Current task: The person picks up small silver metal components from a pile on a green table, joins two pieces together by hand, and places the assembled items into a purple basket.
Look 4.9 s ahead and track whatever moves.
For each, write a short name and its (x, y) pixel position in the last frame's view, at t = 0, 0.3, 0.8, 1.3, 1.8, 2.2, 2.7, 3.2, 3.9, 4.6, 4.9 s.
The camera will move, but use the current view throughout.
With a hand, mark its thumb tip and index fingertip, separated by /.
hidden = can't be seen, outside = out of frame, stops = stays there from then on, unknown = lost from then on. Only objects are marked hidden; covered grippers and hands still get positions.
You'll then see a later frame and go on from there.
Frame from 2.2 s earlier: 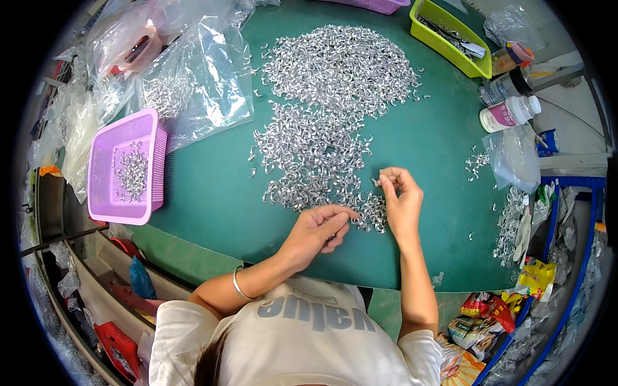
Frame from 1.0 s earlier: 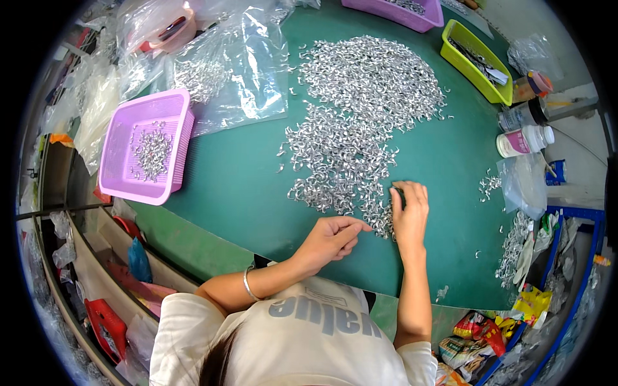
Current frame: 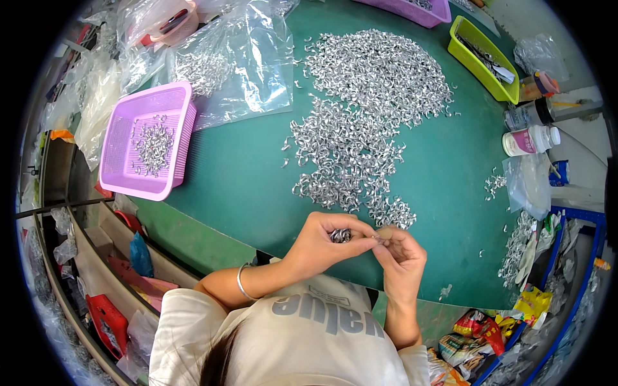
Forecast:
handful of small silver metal pieces: (340, 235) (339, 241) (331, 246) (319, 235) hidden hidden hidden hidden hidden hidden hidden
small curved silver piece: (379, 238) (379, 246) (353, 239) hidden hidden hidden hidden hidden hidden hidden hidden
left hand: (370, 243)/(374, 236) (370, 249)/(371, 244) (348, 230)/(347, 241) (334, 213)/(340, 232) (327, 205)/(336, 223) (313, 197)/(326, 203) (330, 208)/(342, 214) (307, 181)/(320, 185) (286, 175)/(297, 172) (315, 174)/(323, 170) (320, 168)/(328, 162)
right hand: (372, 246)/(378, 236) (376, 252)/(381, 242) (375, 193)/(380, 181) (347, 216)/(343, 192) (329, 199)/(335, 163) (348, 228)/(348, 207) (367, 168)/(371, 149) (326, 179)/(339, 143) (336, 230)/(327, 204) (390, 168)/(387, 144) (350, 149)/(351, 109)

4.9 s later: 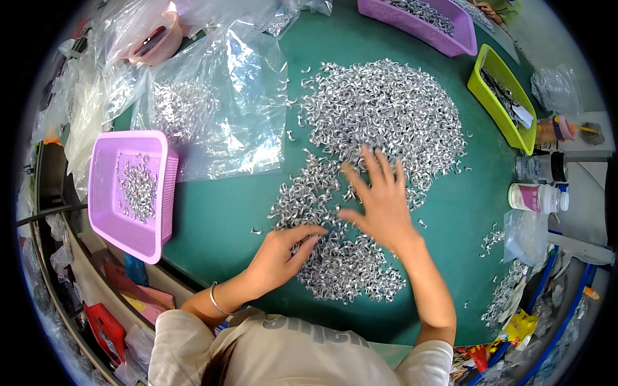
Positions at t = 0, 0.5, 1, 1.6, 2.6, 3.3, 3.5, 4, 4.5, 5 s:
small curved silver piece: hidden hidden hidden hidden hidden (356, 214) (349, 236) hidden hidden hidden
left hand: (312, 239)/(321, 231) (300, 236)/(310, 230) (301, 236)/(312, 230) (301, 236)/(312, 231) (306, 247)/(314, 238) (314, 249)/(321, 241) (328, 258)/(330, 244) (303, 239)/(306, 238) (304, 234)/(308, 228) (313, 237)/(317, 232)
right hand: (345, 212)/(350, 168) (362, 215)/(368, 179) (360, 215)/(360, 194) (353, 234)/(349, 218) (351, 189)/(355, 182) (360, 216)/(353, 206) (354, 236)/(347, 225) (457, 245)/(459, 242) (418, 170)/(441, 150) (351, 238)/(367, 201)

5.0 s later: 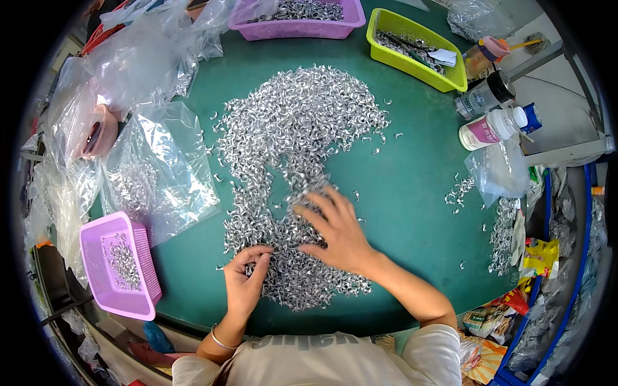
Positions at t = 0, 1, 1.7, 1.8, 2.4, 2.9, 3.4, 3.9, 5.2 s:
handful of small silver metal pieces: hidden hidden hidden hidden (269, 282) (263, 302) (158, 290) hidden (229, 291)
small curved silver piece: hidden hidden hidden hidden hidden (288, 287) (168, 263) hidden hidden
left hand: (267, 257)/(270, 251) (270, 262)/(273, 256) (276, 266)/(279, 259) (277, 265)/(280, 259) (289, 272)/(291, 263) (284, 294)/(281, 285) (166, 271)/(163, 266) (123, 264)/(122, 265) (237, 278)/(239, 266)
right hand: (303, 246)/(301, 208) (353, 196)/(358, 176) (355, 169)/(352, 161) (348, 169)/(345, 159) (352, 211)/(349, 205) (298, 288)/(295, 283) (309, 234)/(304, 218) (313, 217)/(309, 199) (271, 271)/(256, 241)

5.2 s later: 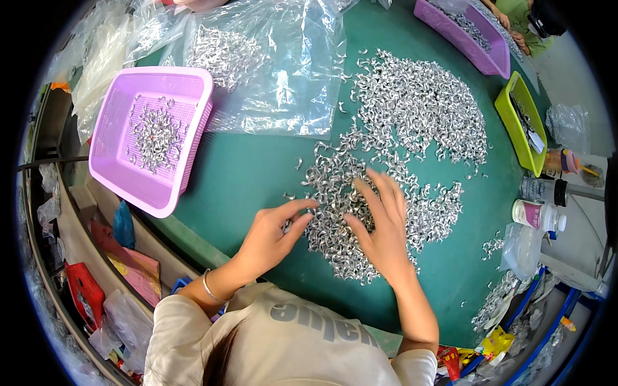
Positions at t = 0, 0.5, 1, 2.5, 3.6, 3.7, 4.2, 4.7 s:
left hand: (306, 217)/(314, 206) (314, 221)/(330, 205) (295, 221)/(309, 205) (316, 254)/(325, 246) (334, 275)/(344, 266) (337, 278)/(349, 269) (331, 281)/(343, 273) (332, 286)/(342, 278)
right hand: (342, 226)/(350, 191) (363, 204)/(366, 190) (380, 223)/(387, 203) (339, 269)/(359, 236) (385, 274)/(389, 265) (390, 281)/(398, 273) (395, 281)/(402, 273) (414, 262)/(419, 258)

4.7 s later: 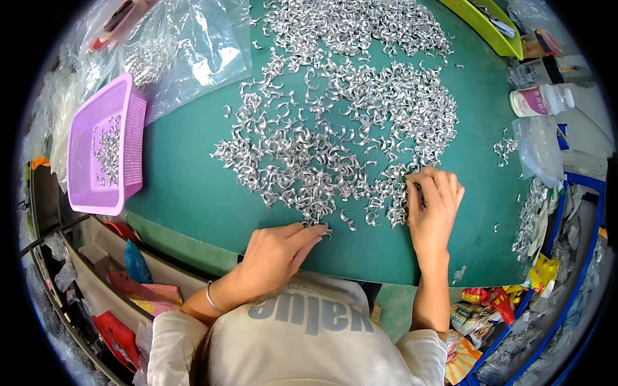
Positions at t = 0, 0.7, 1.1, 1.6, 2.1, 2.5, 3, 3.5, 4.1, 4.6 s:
handful of small silver metal pieces: hidden (291, 258) (301, 261) (296, 263) (293, 280) (296, 264) (294, 268) hidden hidden (301, 253)
small curved silver piece: hidden (372, 217) (344, 252) (342, 266) (340, 270) (341, 268) (324, 275) hidden hidden hidden
left hand: (315, 241)/(323, 228) (314, 248)/(319, 238) (336, 265)/(336, 250) (331, 272)/(334, 262) (324, 273)/(333, 262) (331, 270)/(332, 270) (319, 276)/(322, 276) (299, 248)/(310, 265) (320, 235)/(321, 222) (330, 243)/(334, 231)
right hand: (412, 185)/(415, 177) (375, 225)/(377, 216) (354, 255)/(351, 241) (345, 269)/(349, 262) (345, 275)/(355, 260) (341, 271)/(352, 258) (340, 269)/(345, 263) (348, 228)/(346, 217) (342, 230)/(353, 215) (345, 244)/(353, 231)

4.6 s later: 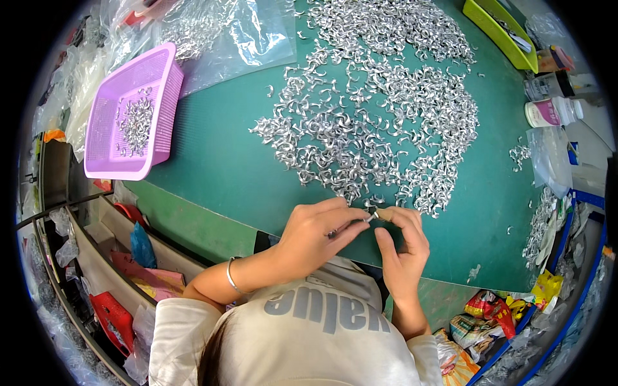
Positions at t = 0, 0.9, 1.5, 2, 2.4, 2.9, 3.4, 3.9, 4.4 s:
handful of small silver metal pieces: (332, 234) (333, 233) (334, 232) hidden hidden hidden hidden (362, 196) (361, 209)
small curved silver piece: (372, 217) (385, 245) (382, 226) hidden hidden hidden hidden hidden hidden
small curved silver piece: hidden hidden hidden hidden hidden hidden hidden (408, 199) (411, 212)
left hand: (361, 226)/(366, 213) (371, 259)/(378, 245) (368, 236)/(376, 222) (442, 27)/(433, 24) (455, 40)/(454, 49) (348, 157)/(356, 184) (366, 184)/(376, 200) (397, 204)/(399, 195) (397, 214)/(400, 209)
right hand: (374, 229)/(384, 215) (383, 244)/(381, 237) (384, 231)/(384, 223) (395, 215)/(393, 205) (406, 204)/(412, 190) (377, 205)/(386, 189) (424, 154)/(428, 144) (415, 201)/(414, 190) (413, 215)/(409, 207)

